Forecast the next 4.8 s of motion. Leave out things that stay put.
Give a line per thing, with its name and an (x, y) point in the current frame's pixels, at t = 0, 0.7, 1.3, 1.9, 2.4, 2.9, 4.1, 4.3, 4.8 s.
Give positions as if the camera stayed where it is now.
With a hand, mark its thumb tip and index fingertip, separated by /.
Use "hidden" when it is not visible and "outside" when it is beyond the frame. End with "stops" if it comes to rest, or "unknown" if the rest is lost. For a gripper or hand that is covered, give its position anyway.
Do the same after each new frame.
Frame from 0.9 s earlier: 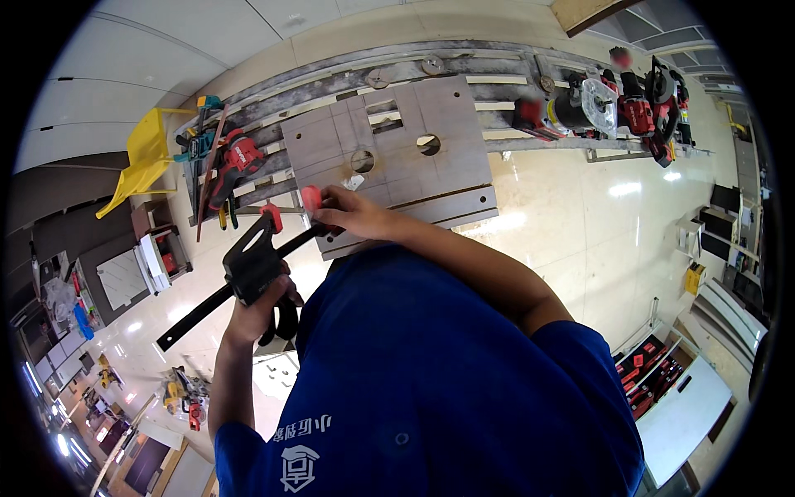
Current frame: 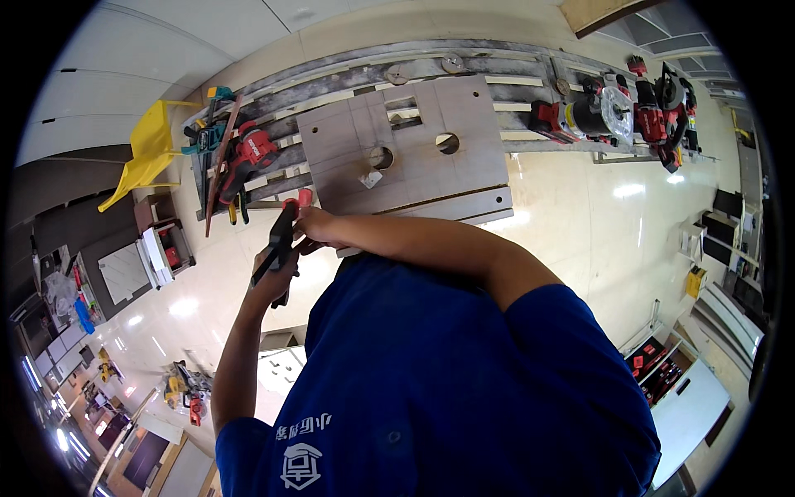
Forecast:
black and red bar clamp: (281, 239) (300, 207) (297, 201) (296, 200) (303, 201) (302, 197) (307, 195) (304, 189) (297, 190)
left hand: (296, 254)/(294, 256) (308, 223)/(306, 221) (306, 221)/(305, 223) (305, 222)/(295, 232) (304, 221)/(292, 218) (306, 221)/(296, 220) (307, 215)/(301, 223) (308, 214)/(301, 221) (299, 219)/(295, 229)
right hand: (292, 231)/(286, 229) (350, 212)/(339, 206) (391, 210)/(381, 206) (395, 207)/(383, 201) (399, 206)/(388, 200) (401, 207)/(391, 203) (411, 206)/(405, 201) stops

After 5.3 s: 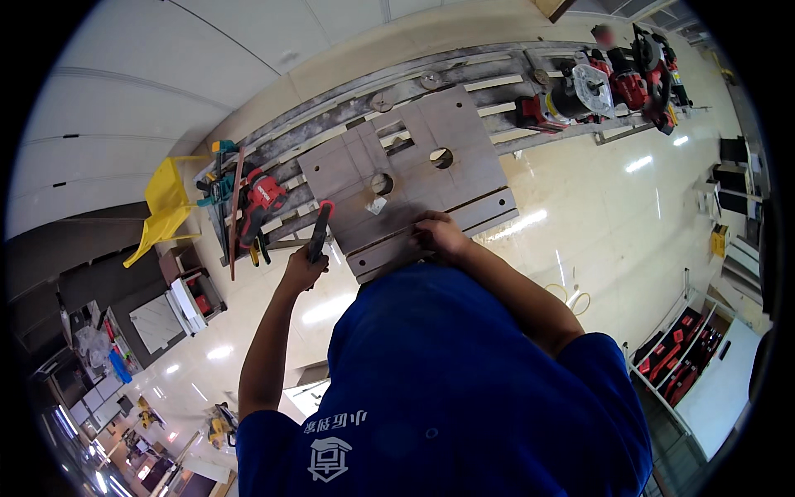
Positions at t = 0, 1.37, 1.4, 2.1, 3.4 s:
right hand: (418, 223)/(411, 221) (435, 216)/(429, 211) (435, 216)/(430, 211) (423, 220)/(418, 219) (424, 217)/(418, 214)

